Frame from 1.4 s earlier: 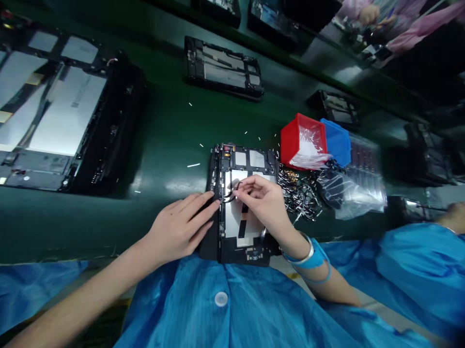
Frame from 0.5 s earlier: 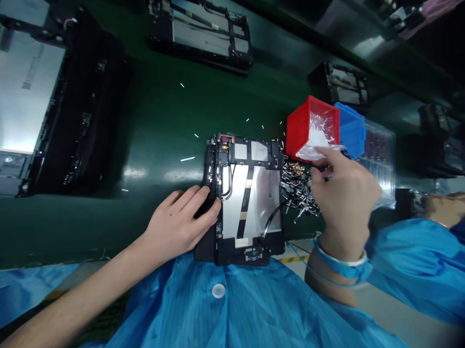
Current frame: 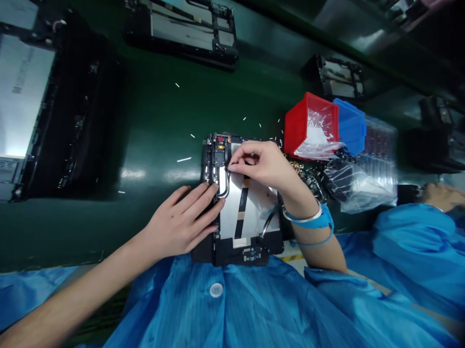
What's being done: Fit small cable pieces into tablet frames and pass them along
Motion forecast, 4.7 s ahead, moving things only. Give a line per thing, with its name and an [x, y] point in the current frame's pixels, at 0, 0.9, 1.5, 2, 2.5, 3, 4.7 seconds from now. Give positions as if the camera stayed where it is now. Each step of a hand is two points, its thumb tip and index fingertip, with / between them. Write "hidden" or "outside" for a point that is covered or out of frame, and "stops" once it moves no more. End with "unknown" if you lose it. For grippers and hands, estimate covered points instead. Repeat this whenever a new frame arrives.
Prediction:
black tablet frame with silver panel: [243, 200] [243, 200] [243, 200] [244, 200] [281, 94] outside outside
black tablet frame with silver panel: [183, 24] [183, 24] [183, 24] [183, 24] [183, 24] outside [296, 267]
left hand: [215, 222]/[223, 201] [216, 224]/[225, 204] [223, 220]/[231, 199] [209, 233]/[210, 201] [211, 154]/[202, 98] [208, 27]/[199, 10] [238, 198]/[235, 172]
right hand: [228, 167]/[231, 168] [228, 164]/[231, 168] [227, 164]/[227, 167] [275, 212]/[272, 199] [314, 158]/[326, 115] [281, 161]/[276, 141] [325, 121]/[318, 129]

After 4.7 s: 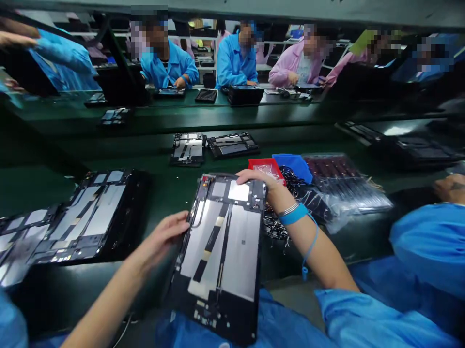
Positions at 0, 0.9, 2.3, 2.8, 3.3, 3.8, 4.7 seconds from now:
black tablet frame with silver panel: [220, 253] [222, 235] [238, 226] [238, 226] hidden hidden hidden
black tablet frame with silver panel: [232, 144] [232, 144] hidden hidden [224, 239] [223, 243] [223, 243]
small curved black cable: hidden hidden hidden hidden [283, 224] [276, 202] [232, 199]
left hand: [193, 224]/[201, 215] [194, 245]/[182, 224] unknown
right hand: [237, 179]/[235, 183] [246, 241]/[244, 227] [300, 236]/[297, 241] [290, 231]/[287, 228] [288, 221]/[284, 225] [282, 202]/[277, 203] [235, 199]/[230, 200]

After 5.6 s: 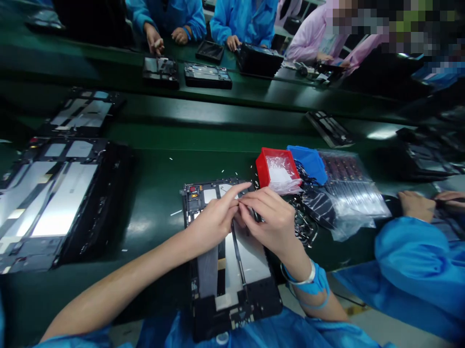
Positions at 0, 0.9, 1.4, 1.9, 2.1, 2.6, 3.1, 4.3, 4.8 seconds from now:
black tablet frame with silver panel: [230, 257] [230, 257] [230, 257] [230, 257] [230, 257] [230, 257] [230, 257] [231, 249] [212, 170]
small curved black cable: [238, 202] [222, 236] [203, 239] [206, 237] [206, 235] [206, 228] [205, 228] [201, 234] [201, 234]
left hand: [240, 207]/[253, 186] [174, 226]/[176, 193] [176, 274]/[187, 255] [189, 272]/[194, 252] [193, 274]/[200, 249] [195, 278]/[203, 251] [196, 278]/[205, 249] [200, 306]/[185, 262] unknown
right hand: [244, 203]/[238, 207] [221, 218]/[218, 218] [195, 225]/[198, 219] [204, 219]/[205, 221] [204, 218]/[205, 221] [203, 216]/[205, 219] [205, 216]/[204, 219] [260, 247]/[265, 224] [302, 214]/[293, 211]

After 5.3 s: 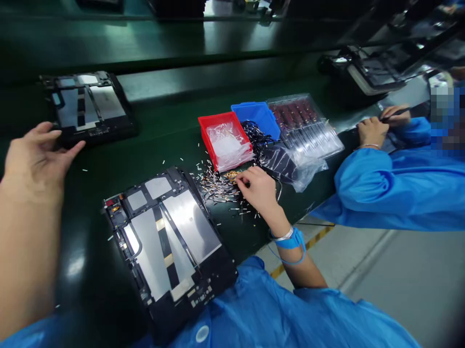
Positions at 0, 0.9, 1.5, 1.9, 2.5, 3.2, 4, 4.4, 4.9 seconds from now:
black tablet frame with silver panel: [89, 106] outside stops
small curved black cable: [234, 178] [194, 217] [182, 211] [185, 214] [174, 200] [180, 202] [175, 205] [176, 205] [114, 267]
left hand: [64, 139]/[46, 119] [197, 218]/[208, 214] [189, 211]/[203, 213] [186, 211]/[195, 218] [191, 207]/[190, 202] [183, 213]/[201, 201] [183, 207]/[192, 218] [180, 204]/[190, 205] [59, 280]/[82, 255]
right hand: [239, 178]/[238, 183] [201, 202]/[208, 204] [191, 209]/[184, 211] [195, 203]/[193, 206] [190, 194]/[183, 193] [187, 201]/[184, 204] [183, 203]/[178, 207] [206, 165]/[192, 157] [127, 234]/[121, 230]

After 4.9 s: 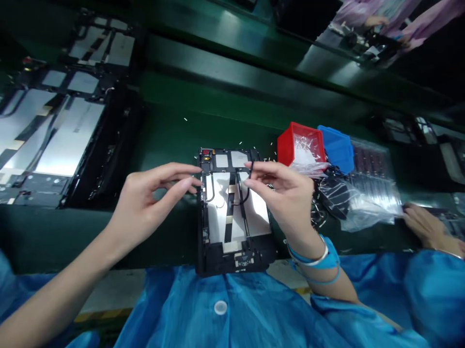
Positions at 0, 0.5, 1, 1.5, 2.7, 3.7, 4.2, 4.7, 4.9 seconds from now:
black tablet frame with silver panel: [235, 210] [235, 210] [235, 210] [235, 210] [235, 210] [217, 194] [216, 81] [198, 73] [198, 73]
small curved black cable: [246, 195] [223, 200] [224, 203] [221, 201] [220, 194] [199, 62] stops
left hand: [199, 183]/[206, 176] [191, 229]/[202, 209] [194, 226]/[205, 208] [201, 225]/[209, 204] [205, 222]/[215, 202] [195, 252]/[193, 197] [205, 88]/[211, 76] [185, 71]/[180, 52] [201, 96]/[199, 77]
right hand: [243, 178]/[241, 174] [212, 185]/[215, 180] [214, 182]/[215, 184] [214, 181]/[215, 182] [222, 174]/[218, 162] [265, 208]/[258, 190] [309, 190]/[305, 189] [316, 191]/[314, 192] [317, 192]/[316, 196]

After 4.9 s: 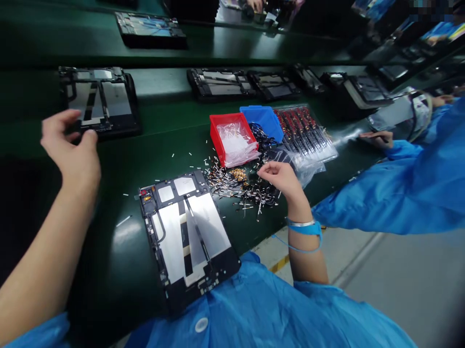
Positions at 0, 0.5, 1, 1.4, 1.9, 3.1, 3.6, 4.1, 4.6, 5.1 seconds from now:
black tablet frame with silver panel: [220, 83] [220, 83] [220, 83] [220, 83] [220, 83] [184, 84] [213, 89] [137, 229] [194, 228] [194, 228]
small curved black cable: [253, 177] [214, 209] [203, 198] [199, 196] [197, 194] [218, 161] [213, 171] [246, 155] [175, 229] [155, 222]
left hand: [96, 131]/[79, 113] [203, 196]/[209, 196] [203, 201]/[208, 207] [198, 197]/[205, 202] [196, 199]/[208, 202] [147, 79]/[150, 86] [197, 78]/[198, 83] [118, 290]/[101, 266] outside/[193, 341] [145, 264]/[149, 236]
right hand: [258, 174]/[259, 176] [231, 204]/[226, 209] [207, 200]/[202, 201] [213, 186]/[206, 190] [199, 196]/[194, 200] [226, 169]/[216, 162] [220, 170]/[210, 172] [247, 155]/[244, 155] [173, 212]/[175, 204] [155, 210]/[154, 205]

